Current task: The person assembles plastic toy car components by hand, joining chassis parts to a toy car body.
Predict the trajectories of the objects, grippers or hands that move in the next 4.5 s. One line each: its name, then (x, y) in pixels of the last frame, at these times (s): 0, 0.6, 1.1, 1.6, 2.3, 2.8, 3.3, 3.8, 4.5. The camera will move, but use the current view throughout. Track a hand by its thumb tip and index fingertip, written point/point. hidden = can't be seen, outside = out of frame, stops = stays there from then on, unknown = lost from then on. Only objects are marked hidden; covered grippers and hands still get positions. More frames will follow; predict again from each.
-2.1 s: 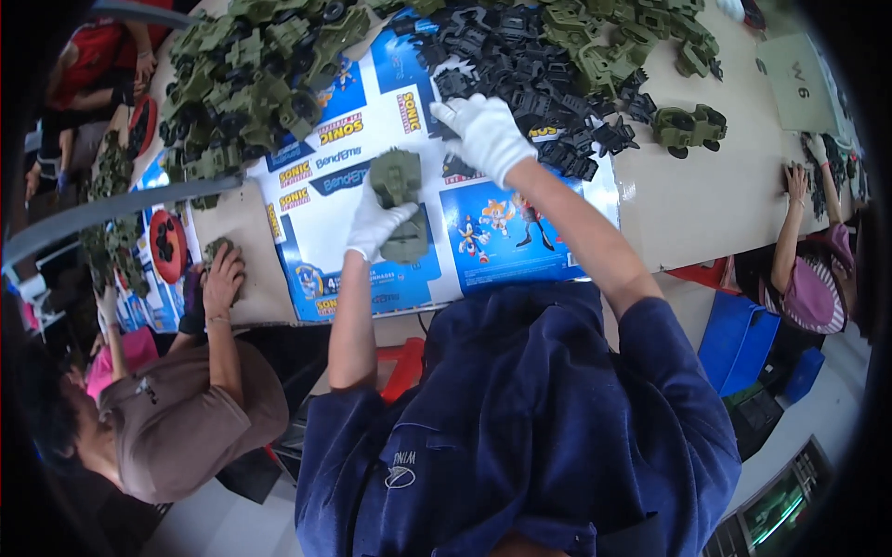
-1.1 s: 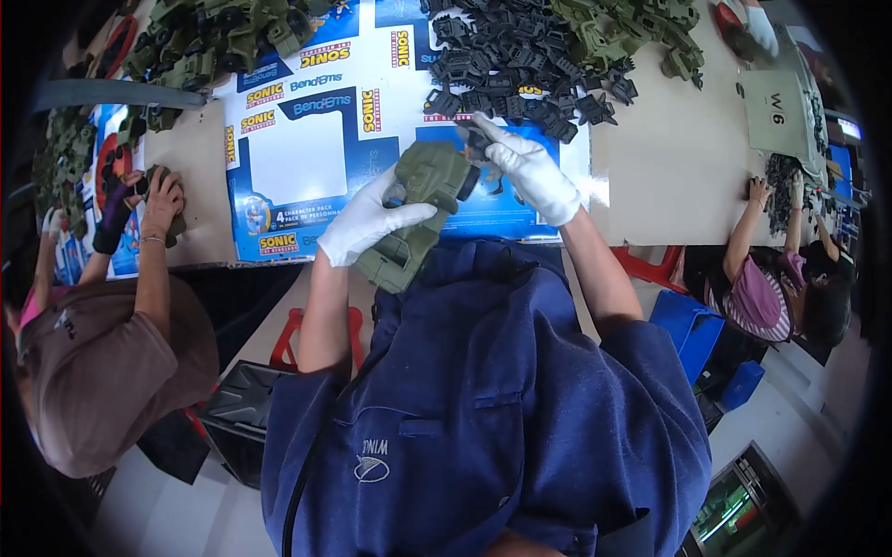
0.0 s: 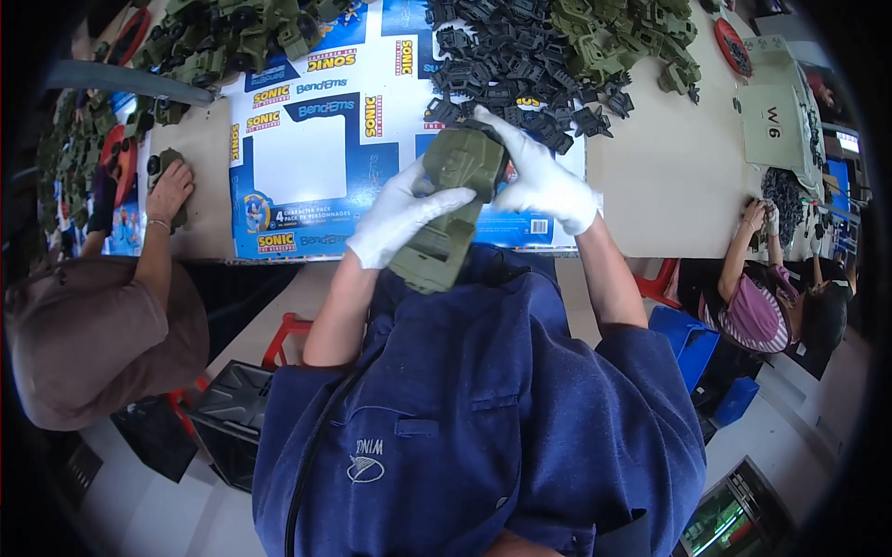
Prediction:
green toy car body: (449, 209) (460, 236) (457, 231) (456, 244) (733, 120) stops
green toy car body: hidden hidden hidden hidden hidden hidden hidden (273, 83) (325, 154)
black plastic chassis part: (482, 131) (476, 156) (482, 146) (483, 172) hidden hidden hidden hidden hidden
left hand: (472, 197)/(456, 160) (465, 199)/(470, 134) (448, 160)/(467, 132) (455, 169)/(471, 165) outside outside (370, 25)/outside (280, 12)/(255, 6) (374, 77)/(345, 47)
right hand: (488, 186)/(480, 119) (462, 241)/(480, 145) (462, 206)/(486, 130) (473, 212)/(496, 160) (557, 163)/(572, 141) (545, 158)/(562, 130) (543, 159)/(566, 132) (543, 155)/(567, 132) (548, 168)/(566, 139)

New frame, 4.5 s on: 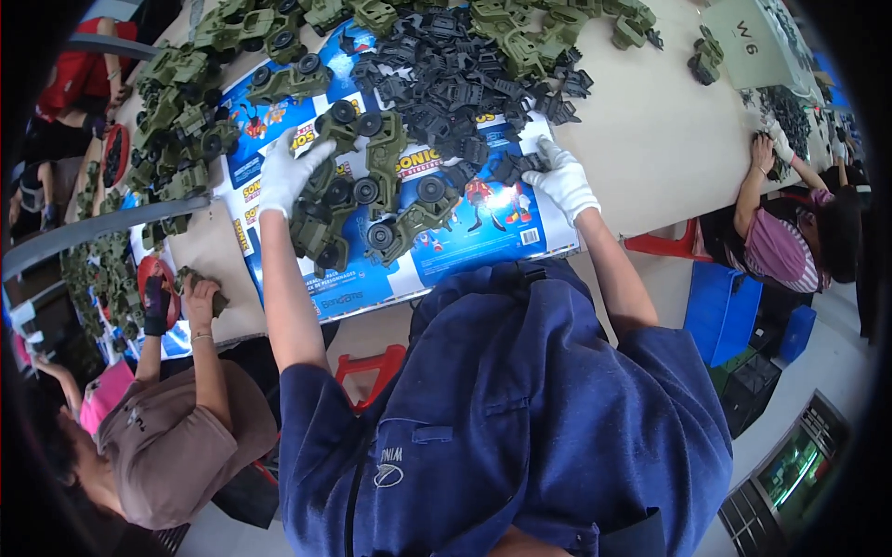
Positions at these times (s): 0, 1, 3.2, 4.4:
green toy car body: (334, 142) (423, 200) (520, 257) (640, 85)
green toy car body: (381, 164) (381, 164) (381, 164) (471, 231)
black plastic chassis part: (520, 168) (544, 201) (508, 178) hidden
left hand: (335, 149)/(303, 126) (387, 191)/(399, 175) (502, 185)/(500, 171) (489, 237)/(468, 165)
right hand: (528, 174)/(539, 139) (551, 218)/(553, 182) (520, 202)/(521, 166) (530, 135)/(524, 121)

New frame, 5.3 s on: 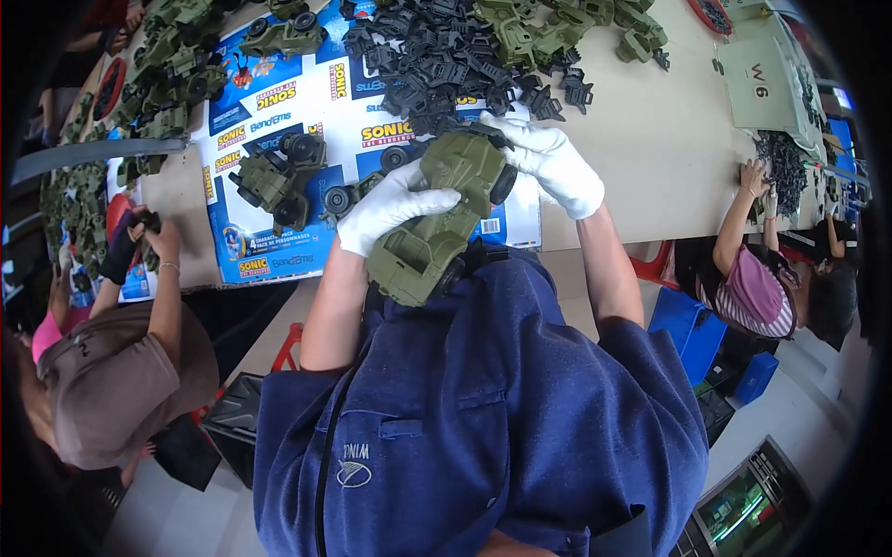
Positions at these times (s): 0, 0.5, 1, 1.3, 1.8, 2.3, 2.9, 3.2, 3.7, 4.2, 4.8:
green toy car body: (439, 216) (447, 207) (430, 246) (523, 165) (637, 96) (637, 96) (637, 96) (637, 96) hidden hidden hidden
green toy car body: (365, 191) (365, 191) (365, 191) (354, 194) (384, 187) (404, 213) (416, 226) (426, 227) (429, 236) (434, 231) (440, 229)
black plastic chassis part: (486, 134) (476, 119) (453, 173) hidden hidden hidden hidden hidden hidden hidden hidden
black plastic chassis part: hidden hidden hidden hidden (446, 130) (487, 117) (478, 132) (480, 135) (490, 145) (490, 131) (492, 135)
left hand: (458, 198)/(464, 163) (469, 182)/(464, 148) (431, 180)/(453, 157) (409, 152)/(400, 135) (399, 197)/(368, 160) (423, 213)/(415, 145) (437, 217)/(431, 150) (442, 212)/(441, 162) (443, 215)/(447, 169) (451, 211)/(449, 158) (449, 201)/(456, 158)
right hand: (501, 156)/(486, 122) (482, 197)/(468, 123) (432, 248)/(464, 158) (550, 136)/(573, 128) (449, 142)/(458, 112) (488, 137)/(478, 103) (492, 139)/(478, 101) (501, 155)/(476, 120) (510, 161)/(485, 133) (514, 141)/(484, 118) (516, 148)/(490, 122)

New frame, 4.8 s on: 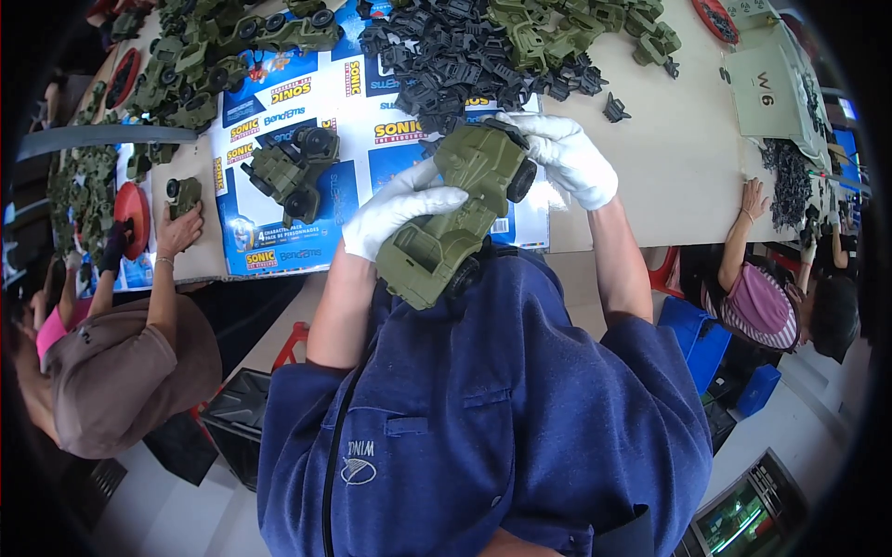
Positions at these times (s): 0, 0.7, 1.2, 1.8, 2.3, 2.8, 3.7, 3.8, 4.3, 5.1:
green toy car body: (454, 214) (459, 222) (629, 132) (709, 106) (709, 106) hidden hidden hidden hidden hidden
green toy car body: (282, 181) (282, 181) (284, 170) (303, 159) (429, 182) (461, 187) (488, 208) (485, 208) (492, 216) (468, 225)
black plastic chassis part: (505, 132) (472, 154) hidden hidden hidden hidden hidden hidden hidden hidden
black plastic chassis part: hidden hidden hidden hidden (519, 171) (517, 166) (542, 137) (543, 138) (547, 144) (491, 143)
left hand: (462, 193)/(469, 154) (467, 169)/(476, 137) (331, 135)/(279, 121) (254, 180)/(253, 167) (414, 142)/(395, 136) (481, 187)/(427, 147) (516, 204)/(500, 153) (515, 204)/(500, 157) (517, 203)/(507, 158) (478, 170)/(489, 118)
right hand: (528, 145)/(503, 120) (456, 217)/(487, 141) (658, 137)/(669, 140) (439, 175)/(430, 149) (532, 157)/(524, 151) (508, 176)/(533, 151) (564, 153)/(535, 125) (565, 156)/(535, 128) (567, 157)/(537, 131) (471, 246)/(498, 133)

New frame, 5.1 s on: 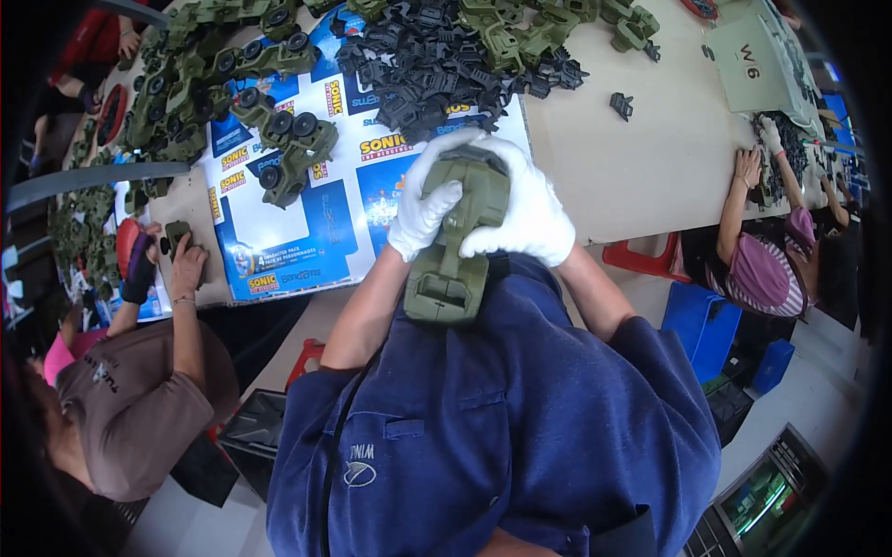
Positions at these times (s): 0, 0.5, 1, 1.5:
left hand: (458, 183)/(468, 128) (473, 190)/(448, 130) (458, 182)/(439, 142) (432, 168)/(433, 124)
right hand: (462, 257)/(479, 141) (475, 252)/(459, 129) (469, 248)/(464, 127) (459, 240)/(468, 127)

